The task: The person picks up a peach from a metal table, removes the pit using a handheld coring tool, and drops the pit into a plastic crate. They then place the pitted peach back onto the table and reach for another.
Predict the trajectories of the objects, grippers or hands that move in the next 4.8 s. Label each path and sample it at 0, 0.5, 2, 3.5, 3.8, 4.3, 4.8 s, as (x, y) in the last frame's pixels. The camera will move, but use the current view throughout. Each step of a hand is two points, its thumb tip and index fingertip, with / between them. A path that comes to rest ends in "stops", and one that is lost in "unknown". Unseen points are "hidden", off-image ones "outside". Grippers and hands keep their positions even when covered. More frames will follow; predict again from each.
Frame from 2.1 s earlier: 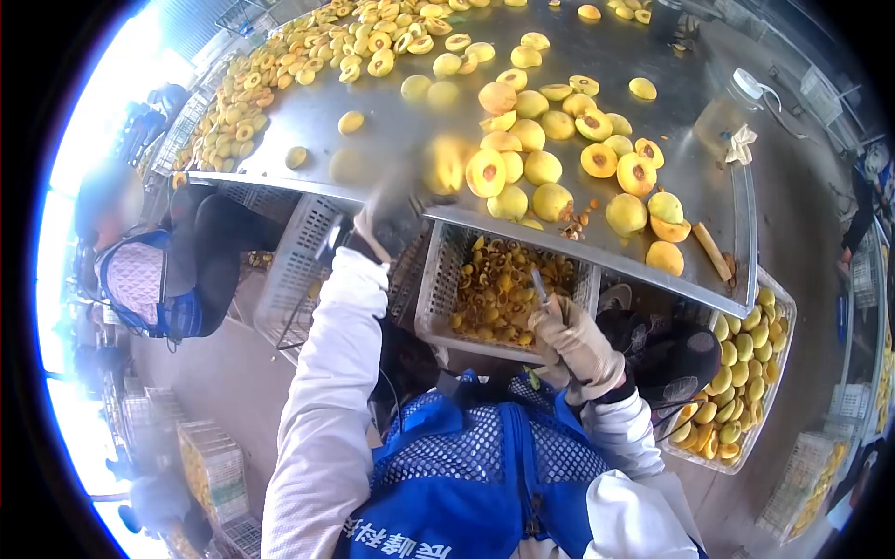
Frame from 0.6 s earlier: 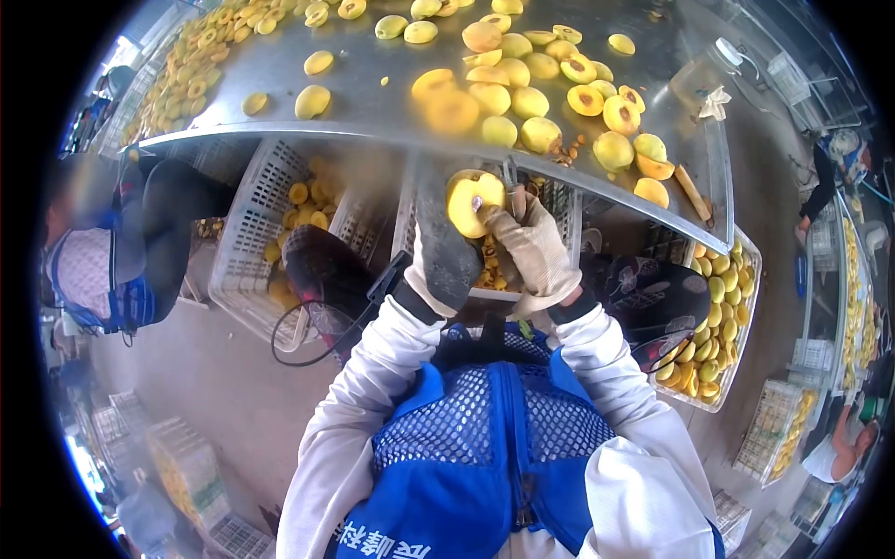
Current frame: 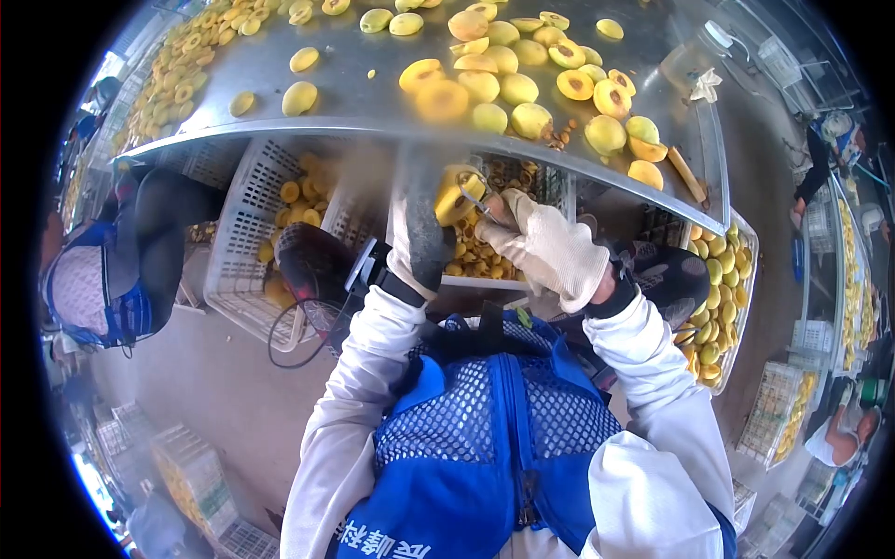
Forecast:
metal loop coring tool: (482, 205) (488, 217) (500, 234) (525, 180) (498, 196) (502, 218) (513, 221)
yellow peach half: (457, 194) (458, 201) (481, 207) hidden hidden hidden hidden
yellow peach half: (442, 101) (442, 101) (442, 101) (457, 153) (466, 178) (480, 194) (495, 194)
left hand: (458, 201)/(449, 162) (463, 210)/(459, 158) (472, 175)/(490, 166) (478, 175)/(465, 120) (480, 191)/(460, 138) (475, 204)/(468, 155) (499, 161)/(516, 165)
right hand: (483, 230)/(502, 214) (486, 235)/(487, 211) (516, 250)/(502, 268) (519, 203)/(519, 209) (492, 218)/(503, 206) (499, 239)/(512, 232) (526, 230)/(508, 251)

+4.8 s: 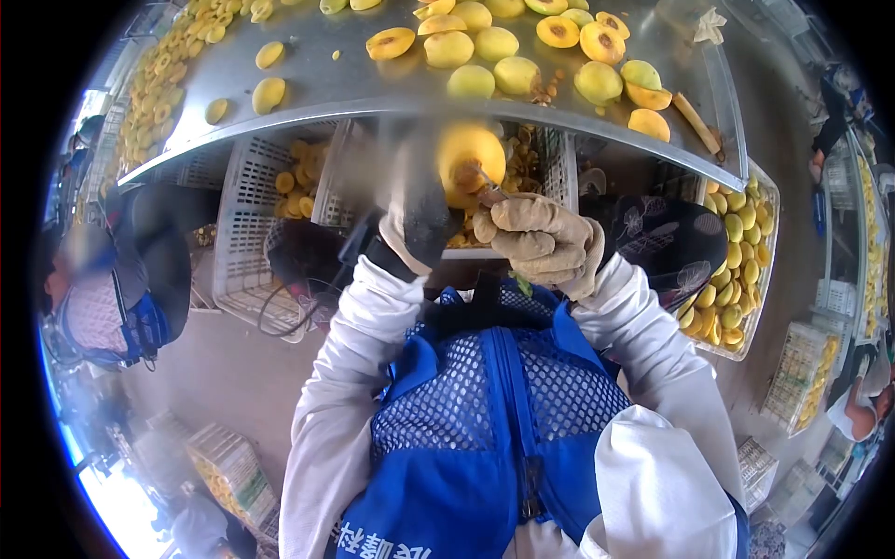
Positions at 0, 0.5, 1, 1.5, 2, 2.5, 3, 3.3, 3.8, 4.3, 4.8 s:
metal loop coring tool: (488, 191) (493, 185) (503, 188) (475, 170) (481, 199) (493, 199) (503, 180) (499, 178) (489, 140) (474, 146) (479, 167)
yellow peach half: (390, 43) (390, 43) (401, 47) (445, 145) (466, 167) (456, 151) (262, 216) hidden hidden hidden hidden
yellow peach half: (268, 95) (268, 95) (268, 95) (268, 95) (268, 95) (268, 95) (268, 95) (265, 97) (406, 95) (448, 134) (456, 149)
left hand: (457, 129)/(485, 128) (261, 158)/(262, 147) (408, 62)/(395, 40) (455, 164)/(429, 108) (470, 187)/(455, 129) (462, 159)/(452, 119) (245, 140)/(238, 132) (288, 84)/(274, 72) (421, 118)/(374, 72) (472, 164)/(431, 96) (486, 178)/(447, 105)
right hand: (504, 201)/(487, 225) (492, 209)/(499, 217) (495, 208)/(500, 214) (465, 192)/(480, 196) (473, 218)/(486, 206) (517, 200)/(496, 233) (491, 190)/(499, 197) (489, 192)/(494, 194) (477, 163)/(484, 167) (468, 170)/(491, 177) (472, 188)/(494, 184)

